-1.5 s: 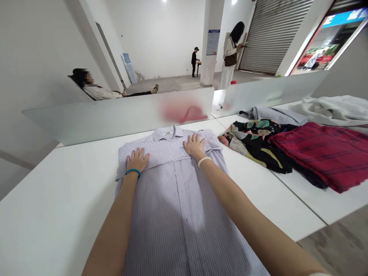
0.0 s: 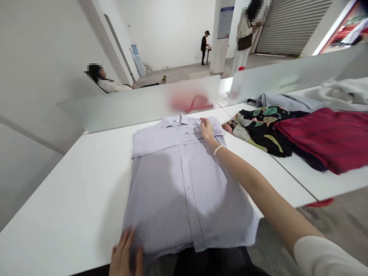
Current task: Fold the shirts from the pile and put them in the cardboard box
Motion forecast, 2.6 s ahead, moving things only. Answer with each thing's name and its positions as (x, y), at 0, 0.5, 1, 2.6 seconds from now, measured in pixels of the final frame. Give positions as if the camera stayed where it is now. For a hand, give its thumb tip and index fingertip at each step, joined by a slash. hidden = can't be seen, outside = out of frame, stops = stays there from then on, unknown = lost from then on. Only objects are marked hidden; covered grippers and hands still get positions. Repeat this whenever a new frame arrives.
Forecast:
left hand: (138, 246)/(133, 226) (182, 231)/(185, 215) (191, 226)/(189, 204) (127, 271)/(128, 274)
right hand: (202, 123)/(199, 119) (282, 215)/(273, 219) (256, 237)/(247, 236) (275, 232)/(278, 228)

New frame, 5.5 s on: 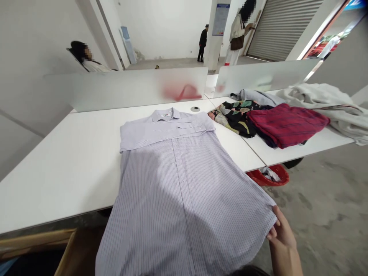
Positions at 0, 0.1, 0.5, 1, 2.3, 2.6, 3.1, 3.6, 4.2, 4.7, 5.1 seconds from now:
lavender striped shirt: (179, 184) (179, 183) (169, 148) (167, 138) (164, 137) (165, 136) (170, 146) (171, 151) stops
right hand: (274, 205)/(277, 227) (273, 198)/(275, 220) (227, 123)/(229, 133) (186, 114)/(188, 114) (216, 141)/(217, 140) (219, 137)/(218, 142) (227, 149)/(228, 151) (178, 167)/(172, 158) (179, 136)/(171, 132) (165, 132)/(166, 125) (185, 124)/(186, 119)

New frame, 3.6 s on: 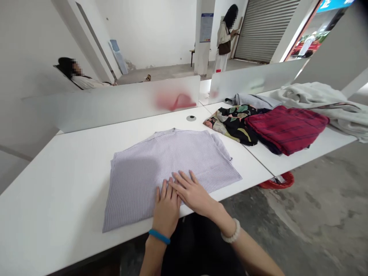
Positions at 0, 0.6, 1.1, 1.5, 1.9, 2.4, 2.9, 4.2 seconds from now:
lavender striped shirt: (170, 172) (170, 172) (170, 172) (170, 172) (170, 172) (170, 172) (170, 172) (182, 183)
left hand: (174, 195)/(177, 182) (151, 158)/(154, 152) (160, 146)/(160, 138) (139, 146)/(133, 141) (134, 145)/(128, 139) (166, 186)/(164, 171) (162, 189)/(158, 176) (228, 187)/(229, 179)
right hand: (179, 191)/(172, 180) (177, 153)/(168, 149) (162, 149)/(162, 140) (182, 136)/(183, 130) (201, 130)/(201, 123) (194, 172)/(188, 161) (221, 162)/(220, 151) unknown

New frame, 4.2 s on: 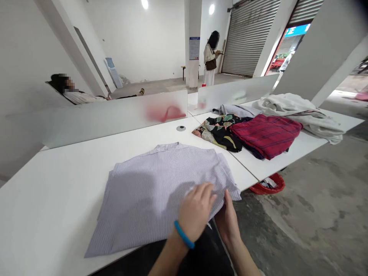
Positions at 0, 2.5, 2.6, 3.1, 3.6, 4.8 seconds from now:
lavender striped shirt: (164, 193) (117, 201) stops

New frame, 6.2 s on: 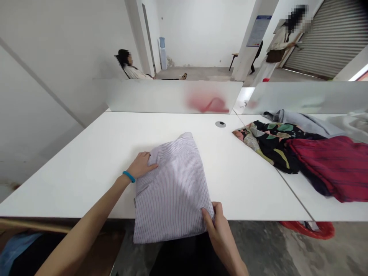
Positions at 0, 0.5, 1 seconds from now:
lavender striped shirt: (173, 190) (138, 221) hidden
left hand: (159, 164)/(153, 158) (147, 160)/(143, 159) outside
right hand: (205, 209)/(206, 212) (198, 211)/(203, 212) (76, 249)/(63, 238)

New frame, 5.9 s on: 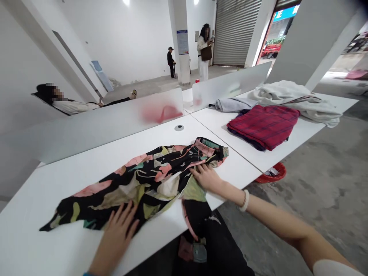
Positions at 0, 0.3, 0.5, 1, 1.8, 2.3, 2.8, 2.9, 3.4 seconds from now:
black floral shirt: (152, 182) (172, 195) (170, 194) (160, 195) (164, 177) (163, 176) (162, 174) (162, 174) (164, 180)
left hand: (138, 220)/(138, 205) (202, 239)/(200, 217) (187, 227)/(184, 206) (77, 235)/(96, 216) (98, 204)/(104, 196) (62, 265)/(80, 245) (123, 194)/(117, 206) (157, 205)/(157, 206) (136, 225)/(134, 232)
right hand: (194, 176)/(189, 169) (180, 154)/(178, 156) (172, 162)/(169, 159) (200, 151)/(195, 147) (196, 152)/(191, 147) (203, 180)/(199, 175) (217, 177)/(213, 170) (222, 178)/(213, 172) (205, 233)/(177, 220)

